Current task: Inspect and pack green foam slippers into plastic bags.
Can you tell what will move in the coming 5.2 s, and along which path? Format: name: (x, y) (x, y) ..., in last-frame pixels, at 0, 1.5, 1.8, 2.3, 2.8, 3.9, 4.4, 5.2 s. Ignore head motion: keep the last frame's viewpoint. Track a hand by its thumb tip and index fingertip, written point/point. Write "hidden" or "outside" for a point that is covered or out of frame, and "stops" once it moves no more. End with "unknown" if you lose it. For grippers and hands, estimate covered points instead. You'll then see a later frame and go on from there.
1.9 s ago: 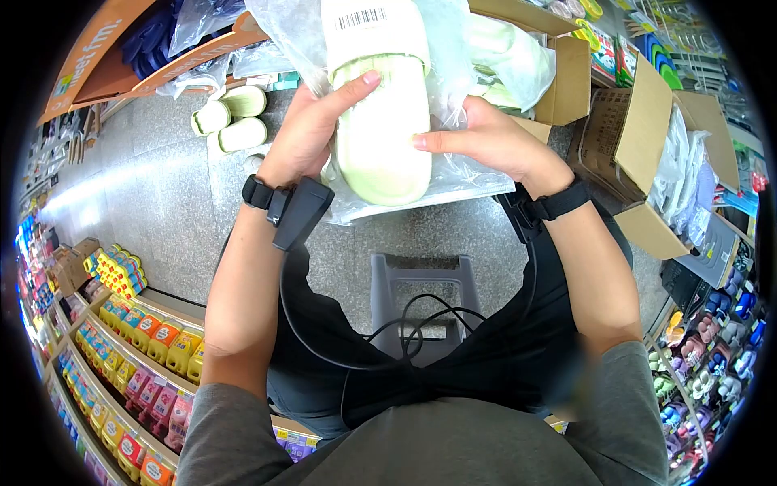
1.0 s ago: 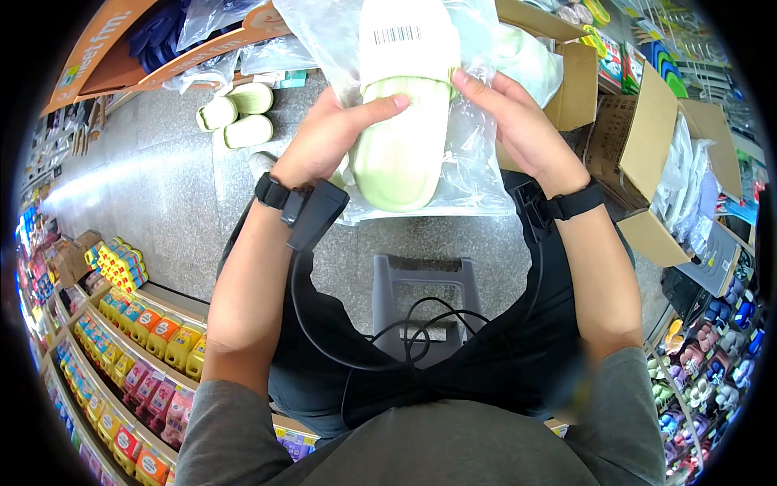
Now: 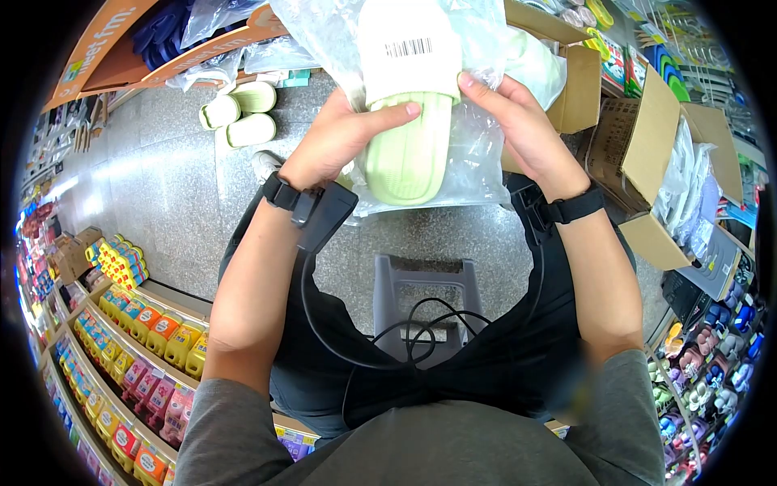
bagged green foam slippers: (409, 103) (414, 192) stops
bagged green foam slippers: (534, 67) (534, 67) (494, 56) (488, 48) (506, 65) (397, 82) (390, 95) (357, 93)
left hand: (419, 111)/(418, 84) (322, 80)/(325, 66) (355, 77)/(362, 68) (373, 60)/(394, 68) (427, 88)/(418, 51) (379, 65)/(378, 54) (350, 56)/(328, 34) (334, 43)/(292, 7)
right hand: (466, 78)/(450, 78) (407, 160)/(408, 158) (469, 82)/(480, 53) (488, 61)/(498, 37) (498, 79)/(484, 48) (468, 40)/(461, 35) (444, 40)/(447, 45) (446, 37)/(462, 41)

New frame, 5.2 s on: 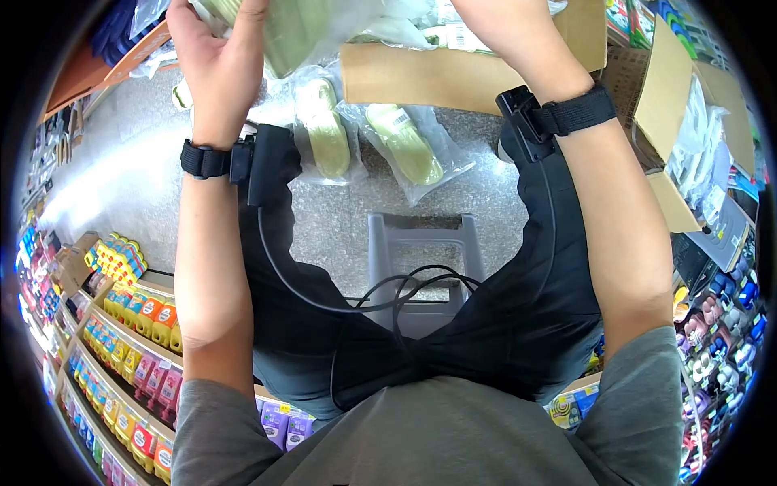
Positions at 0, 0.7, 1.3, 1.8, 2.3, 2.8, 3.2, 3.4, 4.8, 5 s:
bagged green foam slippers: (285, 27) outside (350, 13) (352, 59) (266, 122) (314, 102) stops
bagged green foam slippers: hidden hidden hidden hidden (357, 31) (357, 31) (357, 31) (375, 28) (369, 28) (361, 26)
left hand: outside outside outside (290, 46)/(305, 47) (236, 110)/(247, 103) (236, 112)/(235, 100) (281, 87)/(276, 78) (319, 66)/(311, 55) (450, 78)/(434, 77) (445, 80)/(424, 83)
right hand: outside outside (353, 20)/outside (346, 60)/(377, 32) (272, 117)/(290, 90) (279, 108)/(302, 89) (379, 38)/(401, 27) (411, 47)/(430, 34) (391, 47)/(388, 21) (375, 31)/(380, 21)

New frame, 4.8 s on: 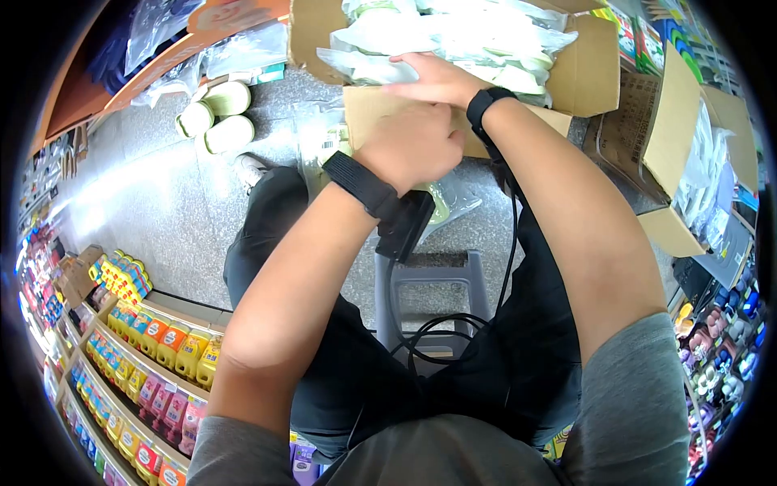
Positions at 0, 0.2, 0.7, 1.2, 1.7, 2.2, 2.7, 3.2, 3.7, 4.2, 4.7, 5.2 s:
bagged green foam slippers: (374, 68) (366, 66) (381, 69) (362, 68) (366, 85) (381, 47) (420, 41) (430, 56) (429, 63) (409, 32) (403, 46) (480, 177)
left hand: (460, 135)/(442, 129) (455, 137)/(433, 137) (466, 141)/(443, 137) (443, 163)/(426, 151) (440, 184)/(422, 170) (436, 181)/(417, 165) (384, 144)/(370, 129) (395, 155)/(382, 133) (400, 158)/(386, 142) (368, 62)/(364, 31) (370, 52)/(383, 34) (456, 187)/(458, 146)
right hand: (397, 91)/(394, 61) (381, 73)/(386, 61) (391, 38)/(404, 38) (393, 76)/(392, 76) (388, 95)/(386, 89) outside outside outside (466, 82)/(462, 29) (439, 70)/(421, 41) (431, 77)/(425, 36) (504, 148)/(466, 85)

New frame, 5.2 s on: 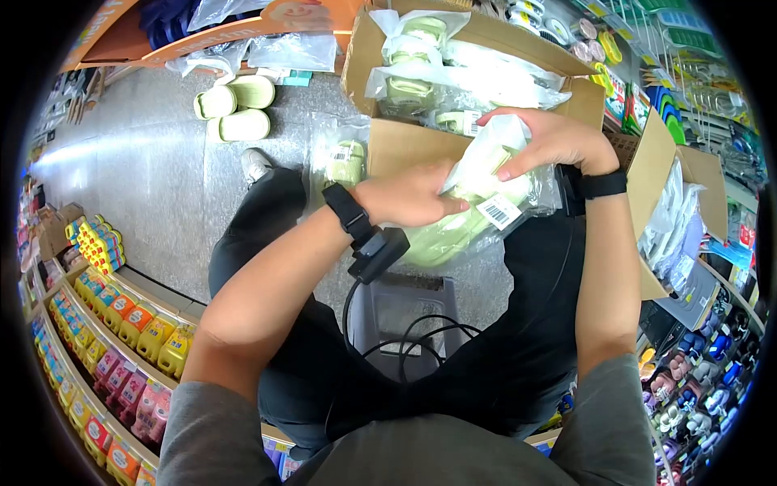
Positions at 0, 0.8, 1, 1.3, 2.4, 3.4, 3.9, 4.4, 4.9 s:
bagged green foam slippers: (476, 204) (505, 101) (482, 97) (500, 90) stops
bagged green foam slippers: (410, 56) (410, 56) (410, 56) (410, 56) (410, 56) (410, 56) (388, 70) (377, 64) (382, 73)
left hand: (461, 205)/(465, 175) (440, 191)/(417, 173) (443, 187)/(421, 170) (445, 191)/(427, 171) (448, 194)/(431, 176) (448, 196)/(426, 184) (456, 200)/(434, 187) stops
right hand: (505, 179)/(482, 128) (538, 97)/(535, 62) (516, 108)/(508, 74) (445, 115)/(434, 80) (425, 106)/(429, 98) (415, 91)/(423, 60) (428, 69)/(430, 64) (437, 27)/(438, 27) (430, 46)/(433, 29)

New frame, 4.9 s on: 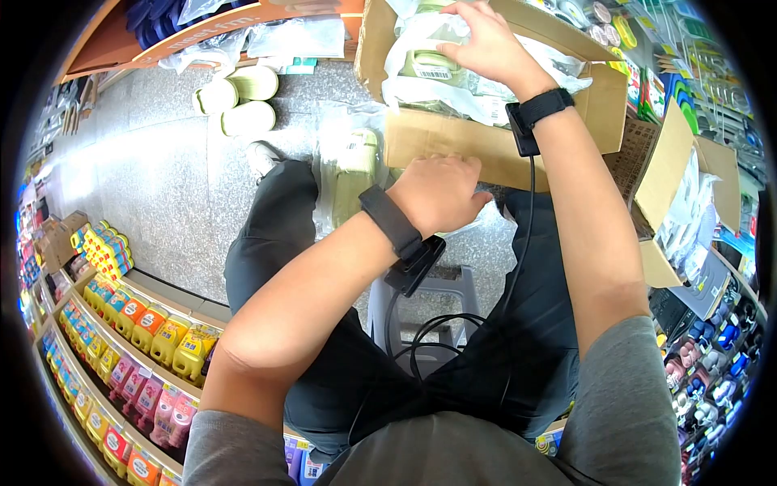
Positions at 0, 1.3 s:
bagged green foam slippers: (432, 58) (431, 95)
left hand: (484, 196)/(462, 179) (337, 72)/(340, 66)
right hand: (451, 28)/(453, 10) (447, 72)/(450, 67)

